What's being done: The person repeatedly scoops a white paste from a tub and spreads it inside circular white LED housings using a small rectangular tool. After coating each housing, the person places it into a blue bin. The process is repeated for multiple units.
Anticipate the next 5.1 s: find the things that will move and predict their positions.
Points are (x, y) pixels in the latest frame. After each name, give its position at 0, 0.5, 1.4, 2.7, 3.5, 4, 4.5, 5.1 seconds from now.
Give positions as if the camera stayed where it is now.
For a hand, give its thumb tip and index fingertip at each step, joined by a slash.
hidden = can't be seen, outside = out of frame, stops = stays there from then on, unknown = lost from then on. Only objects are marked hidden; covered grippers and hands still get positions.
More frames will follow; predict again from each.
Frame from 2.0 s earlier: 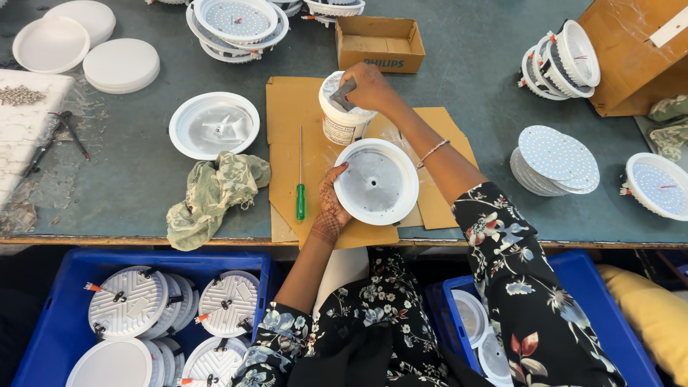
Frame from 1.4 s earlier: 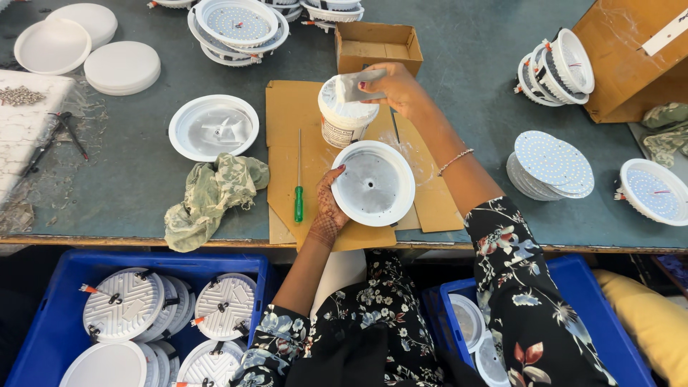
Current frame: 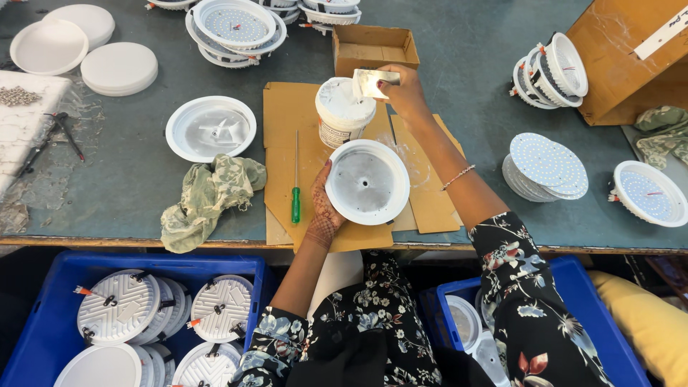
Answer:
rectangular metal scraper: (374, 83) (376, 145) (403, 183) (387, 224) (394, 236) (398, 213) (396, 193) (412, 203)
round white LED housing: (367, 182) (361, 180) (374, 191) (384, 199) (392, 207) (386, 208) (385, 209) (392, 215)
left hand: (337, 166)/(354, 157) (335, 163)/(350, 154) (353, 181)/(358, 156) (373, 165)/(386, 156) (387, 181)/(388, 163) (376, 180)/(379, 163) (375, 184)/(378, 166) (384, 198)/(382, 172)
right hand: (378, 83)/(373, 77) (385, 154)/(381, 136) (407, 187)/(405, 180) (399, 241)/(378, 228) (389, 244)/(388, 224) (400, 218)/(395, 203) (402, 206)/(400, 189) (405, 205)/(409, 205)

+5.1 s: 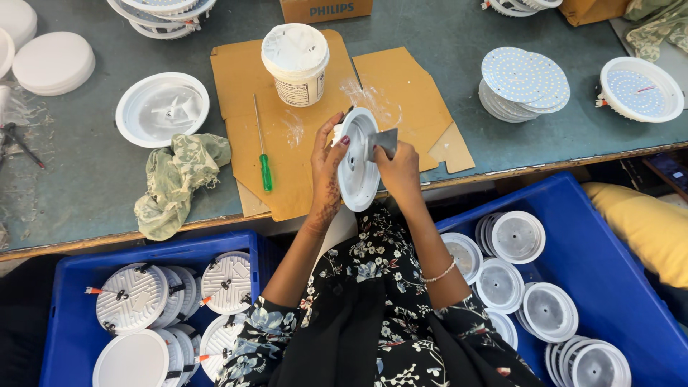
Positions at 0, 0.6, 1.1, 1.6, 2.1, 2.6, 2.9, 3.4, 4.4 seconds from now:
rectangular metal scraper: (383, 143) (381, 146) (347, 160) (345, 139) (374, 176) (363, 183) (352, 153) (378, 145) (367, 184)
left hand: (344, 141)/(341, 115) (339, 139)/(337, 118) (333, 133)/(340, 115) (326, 131)/(335, 113) (325, 130)/(332, 113) (331, 136)/(337, 117) (330, 134)/(336, 115) (329, 136)/(335, 116) (334, 142)/(335, 120)
right hand: (375, 147)/(381, 146) (372, 149)/(376, 149) (350, 172)/(342, 151) (356, 151)/(343, 134) (385, 184)/(368, 172) (360, 189)/(354, 172) (364, 161)/(352, 145) (378, 149)/(367, 132) (364, 188)/(358, 176)

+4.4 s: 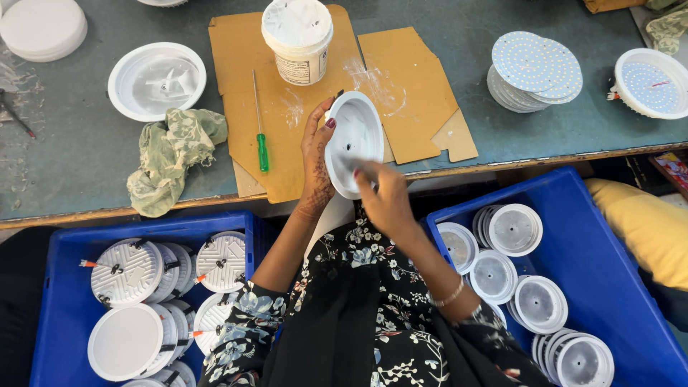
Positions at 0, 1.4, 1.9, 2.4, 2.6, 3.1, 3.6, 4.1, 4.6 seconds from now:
rectangular metal scraper: (363, 169) (360, 150) (488, 139) (574, 162) (590, 173) (565, 168) (545, 139) outside (298, 15)
round white LED housing: (354, 145) (353, 148) (385, 122) stops
round flat LED board: (523, 60) (523, 60) (523, 60) (539, 59) (551, 63) (549, 67) (401, 72) (271, 89) (277, 87)
left hand: (331, 124)/(333, 101) (326, 126)/(330, 103) (349, 89)/(364, 85) (536, 90)/(524, 23) (540, 99)/(544, 21) (548, 106)/(559, 21) (375, 86)/(398, 46) (227, 103)/(282, 59) (240, 100)/(289, 64)
right hand: (361, 174)/(355, 161) (367, 159)/(365, 135) (486, 147)/(484, 141) (573, 166)/(575, 155) (587, 178)/(588, 168) (563, 172)/(565, 162) (547, 144)/(552, 132) outside (303, 12)/(291, 2)

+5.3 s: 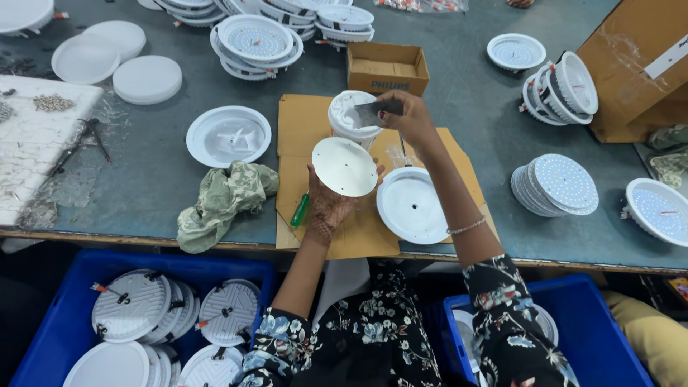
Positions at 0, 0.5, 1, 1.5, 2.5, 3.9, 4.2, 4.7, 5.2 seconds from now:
rectangular metal scraper: (376, 111) (341, 173) (404, 179) (422, 220) (431, 230) (406, 277) (411, 239) (418, 276) (410, 274)
round flat LED board: (344, 167) (349, 164) (376, 195) (398, 224) (414, 241) (395, 234) (396, 240) (394, 235) (393, 232)
left hand: (305, 163)/(354, 147) (314, 168)/(356, 152) (352, 206)/(373, 179) (384, 234)/(389, 189) (401, 265)/(399, 202) (355, 214)/(394, 218) (361, 215)/(394, 221) (356, 214)/(394, 216) (357, 219)/(391, 213)
right hand: (381, 116)/(377, 105) (348, 192)/(341, 165) (405, 180)/(402, 165) (412, 220)/(412, 209) (423, 236)/(429, 228) (402, 269)/(393, 254) (400, 240)/(398, 224) (410, 270)/(405, 260) (412, 277)/(406, 257)

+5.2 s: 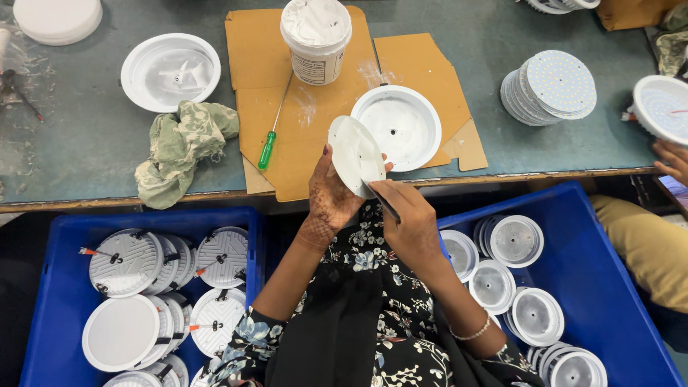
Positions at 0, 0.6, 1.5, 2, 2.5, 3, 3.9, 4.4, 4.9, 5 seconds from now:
rectangular metal scraper: (382, 200) (385, 188) (399, 185) (402, 145) (417, 152) (387, 162) (407, 200) (493, 111) stops
round flat LED board: (357, 157) (358, 156) (368, 160) (371, 174) (368, 173) (370, 170) (389, 153) (414, 131) (417, 124) (417, 124)
left hand: (322, 148)/(363, 137) (327, 152)/(362, 140) (367, 188)/(349, 117) (363, 210)/(363, 135) (359, 205)/(367, 136) (352, 188)/(370, 148) (338, 146)/(385, 135) (415, 161)/(412, 116) (383, 135)/(364, 111) (376, 138)/(365, 126)
right hand: (385, 202)/(376, 182) (386, 189)/(377, 172) (390, 196)/(394, 184) (389, 152)/(397, 152) (405, 158)/(409, 152) (379, 168)/(377, 148) (409, 198)/(403, 184) (488, 114)/(496, 107) (484, 116)/(496, 112) (484, 117)/(498, 114)

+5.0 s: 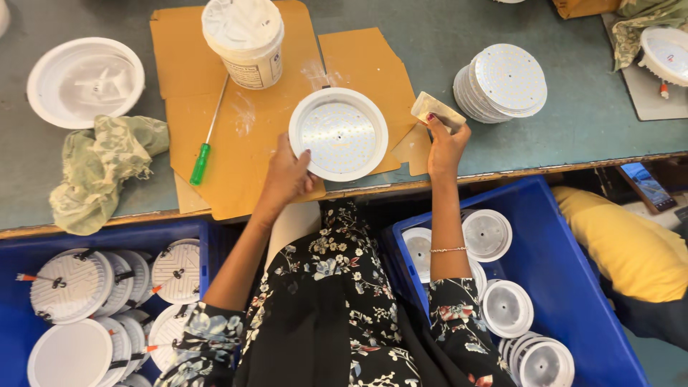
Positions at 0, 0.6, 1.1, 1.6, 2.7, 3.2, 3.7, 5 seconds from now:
rectangular metal scraper: (437, 111) (431, 114) (434, 113) (508, 301) outside (515, 250) (325, 117) (250, 14)
round white LED housing: (339, 134) outside hidden hidden hidden hidden outside outside
round flat LED board: (339, 137) outside hidden hidden hidden hidden outside outside
round white LED housing: (546, 365) (546, 365) (546, 365) (546, 365) (544, 386) (490, 211) (292, 124) (288, 122)
left hand: (310, 148)/(301, 135) outside (363, 82)/(370, 69) (270, 145)/(276, 135) (289, 150)/(292, 151) (254, 130)/(281, 110) (230, 112)/(268, 99) (226, 111)/(260, 96)
right hand: (432, 117)/(448, 113) (426, 118)/(431, 113) (429, 118)/(433, 111) (516, 307)/(519, 301) outside (515, 256)/(517, 249) (323, 117)/(325, 114) (256, 19)/(245, 13)

